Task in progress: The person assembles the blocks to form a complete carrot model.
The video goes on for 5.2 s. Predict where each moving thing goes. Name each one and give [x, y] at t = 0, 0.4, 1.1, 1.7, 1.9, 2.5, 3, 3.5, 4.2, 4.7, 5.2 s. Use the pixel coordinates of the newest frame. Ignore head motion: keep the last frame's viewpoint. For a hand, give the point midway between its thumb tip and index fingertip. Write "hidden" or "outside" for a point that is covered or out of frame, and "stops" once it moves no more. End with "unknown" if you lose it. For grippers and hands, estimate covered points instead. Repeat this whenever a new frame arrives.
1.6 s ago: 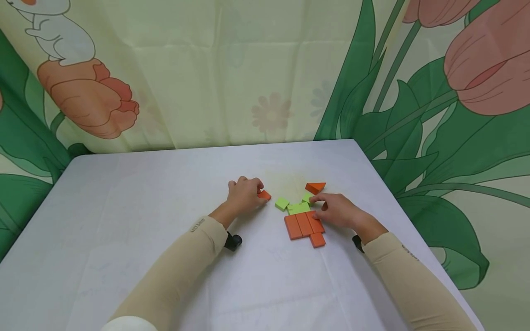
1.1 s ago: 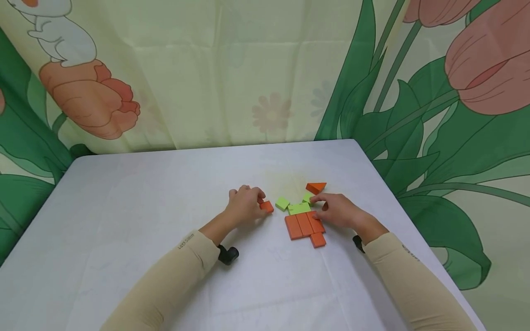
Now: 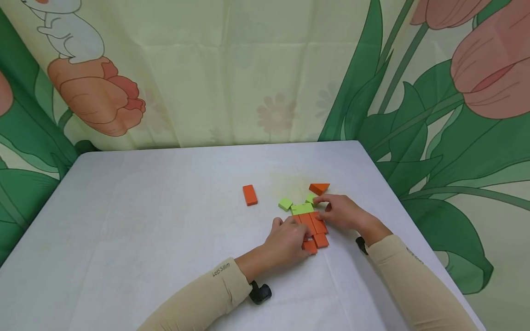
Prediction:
orange rectangular block: [250, 195] [250, 195] [250, 195] [250, 195] [250, 195] [250, 194] [250, 194] [256, 206] [273, 246] [306, 264] [320, 253]
left hand: [313, 248] [311, 245] [314, 239] [318, 236] [317, 235] [270, 204] [249, 192] [253, 207] [270, 251] [302, 267] [320, 245]

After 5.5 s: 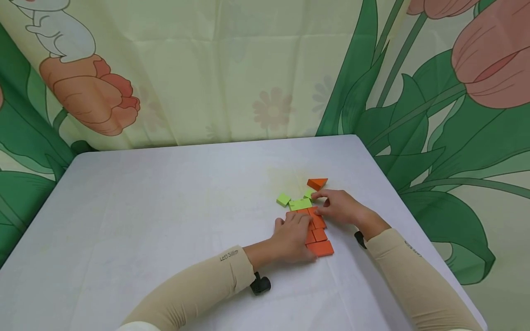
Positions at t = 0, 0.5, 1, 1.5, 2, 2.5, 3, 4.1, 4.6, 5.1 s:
orange triangular block: [317, 183] [317, 183] [317, 183] [317, 183] [317, 183] [318, 184] [318, 184] [334, 217] [332, 246] [332, 257]
left hand: [319, 239] [324, 234] [323, 235] [308, 224] [303, 222] stops
right hand: [317, 206] [317, 205] [318, 206] [317, 207] [317, 206] [323, 183] [325, 182] [341, 218] [340, 247] [337, 260]

